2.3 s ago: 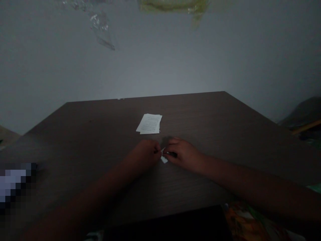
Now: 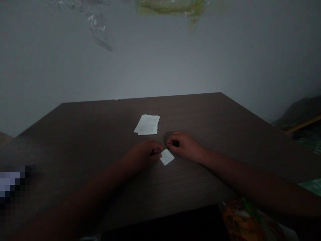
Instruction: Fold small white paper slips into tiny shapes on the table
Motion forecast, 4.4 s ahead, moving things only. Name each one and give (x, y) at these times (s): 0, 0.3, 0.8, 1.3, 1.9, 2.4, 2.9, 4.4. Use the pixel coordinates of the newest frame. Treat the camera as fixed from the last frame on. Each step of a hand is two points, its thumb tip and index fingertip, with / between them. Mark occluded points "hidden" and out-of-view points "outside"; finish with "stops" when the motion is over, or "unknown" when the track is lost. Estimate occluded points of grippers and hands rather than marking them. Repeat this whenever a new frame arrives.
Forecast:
right hand: (168, 146)/(168, 148) (166, 154)/(165, 154) (165, 156)/(166, 154) (166, 157)/(169, 152) (170, 146)/(171, 144) (167, 155)/(169, 151) (169, 150)/(171, 147) (165, 157)/(166, 160)

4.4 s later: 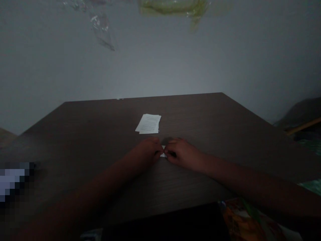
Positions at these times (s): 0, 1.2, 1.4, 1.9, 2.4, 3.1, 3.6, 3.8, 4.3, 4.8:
small folded white paper slip: (164, 152) (164, 153) (164, 152) (160, 149) (165, 146) (163, 147) (163, 148) (163, 147) stops
left hand: (159, 152)/(161, 157) (163, 156)/(165, 152) (162, 155)/(165, 150) (161, 150)/(163, 145) (162, 146)/(160, 149) (158, 148)/(161, 149) (159, 153)/(160, 154) (160, 152)/(161, 154) (158, 148)/(157, 150) (157, 147)/(156, 150)
right hand: (166, 156)/(167, 159) (164, 145)/(162, 132) (164, 144)/(162, 133) (165, 144)/(162, 136) (165, 148)/(164, 147) (167, 149)/(165, 149) (166, 152)/(165, 152) (166, 151)/(165, 152) (166, 147)/(166, 149) (165, 146)/(167, 148)

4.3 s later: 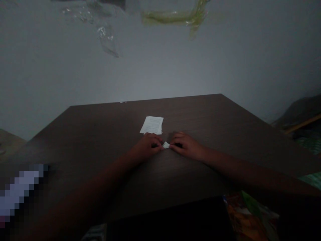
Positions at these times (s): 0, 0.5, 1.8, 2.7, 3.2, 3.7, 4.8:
left hand: (161, 148)/(161, 150) (161, 147)/(160, 150) (162, 145)/(161, 145) (168, 147)/(165, 148) (167, 148)/(166, 150) (165, 150)/(169, 149) (162, 150)/(164, 154)
right hand: (169, 147)/(170, 149) (168, 146)/(170, 148) (169, 143)/(170, 144) (170, 146)/(174, 146) (170, 147)/(170, 147) (172, 147)/(172, 148) (172, 156)/(164, 150)

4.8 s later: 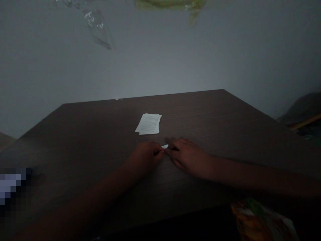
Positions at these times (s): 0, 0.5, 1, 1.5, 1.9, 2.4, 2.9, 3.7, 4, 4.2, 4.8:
small folded white paper slip: (165, 147) (165, 147) (165, 148) (166, 151) (166, 153) (168, 156) (167, 153) (168, 154) stops
left hand: (160, 151)/(162, 156) (160, 152)/(162, 155) (161, 151)/(162, 154) (164, 158)/(168, 154) (164, 159)/(167, 156) (165, 158)/(166, 161) stops
right hand: (170, 158)/(162, 152) (171, 156)/(166, 151) (172, 149)/(170, 147) (170, 152)/(171, 150) (172, 148)/(174, 143) (173, 143)/(173, 141) (171, 160)/(171, 158) (173, 163)/(173, 164) (174, 170)/(176, 172) (174, 162)/(175, 164) (173, 160)/(174, 162)

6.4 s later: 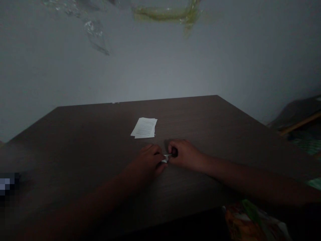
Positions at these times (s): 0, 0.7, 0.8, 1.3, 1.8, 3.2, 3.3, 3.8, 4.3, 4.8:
small folded white paper slip: (166, 159) (161, 155) (161, 154) (163, 155) (164, 157) (163, 159) (163, 159) (163, 161) (163, 163) (162, 160)
left hand: (163, 164)/(165, 163) (157, 162)/(160, 156) (157, 161)/(159, 154) (162, 158)/(162, 158) (163, 158)/(163, 157) (159, 160)/(163, 155) (158, 160)/(163, 156) (156, 162)/(164, 162) (153, 171)/(160, 173) (151, 177)/(165, 171)
right hand: (169, 160)/(169, 155) (172, 154)/(171, 152) (171, 156)/(170, 155) (163, 157)/(166, 155) (164, 158)/(166, 155) (166, 158)/(164, 157) (166, 158)/(164, 158) (168, 161)/(165, 165) (171, 165)/(164, 168) (172, 168)/(165, 169)

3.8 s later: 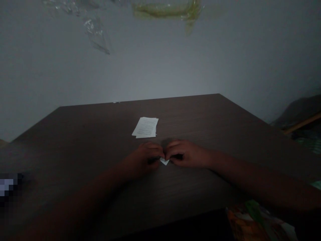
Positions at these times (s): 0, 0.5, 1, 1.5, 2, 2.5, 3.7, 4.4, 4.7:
left hand: (157, 162)/(165, 162) (154, 170)/(162, 173) (152, 176)/(166, 170) (163, 178)/(162, 172) (162, 173)/(162, 170) (160, 176)/(169, 164) (159, 164)/(162, 167) (154, 159)/(164, 164) unknown
right hand: (170, 161)/(166, 165) (172, 164)/(166, 167) (174, 168)/(166, 168) (174, 171)/(168, 169) (173, 162)/(171, 168) (171, 158)/(169, 160) (170, 151)/(169, 154) (170, 158)/(168, 161) (168, 154)/(167, 157)

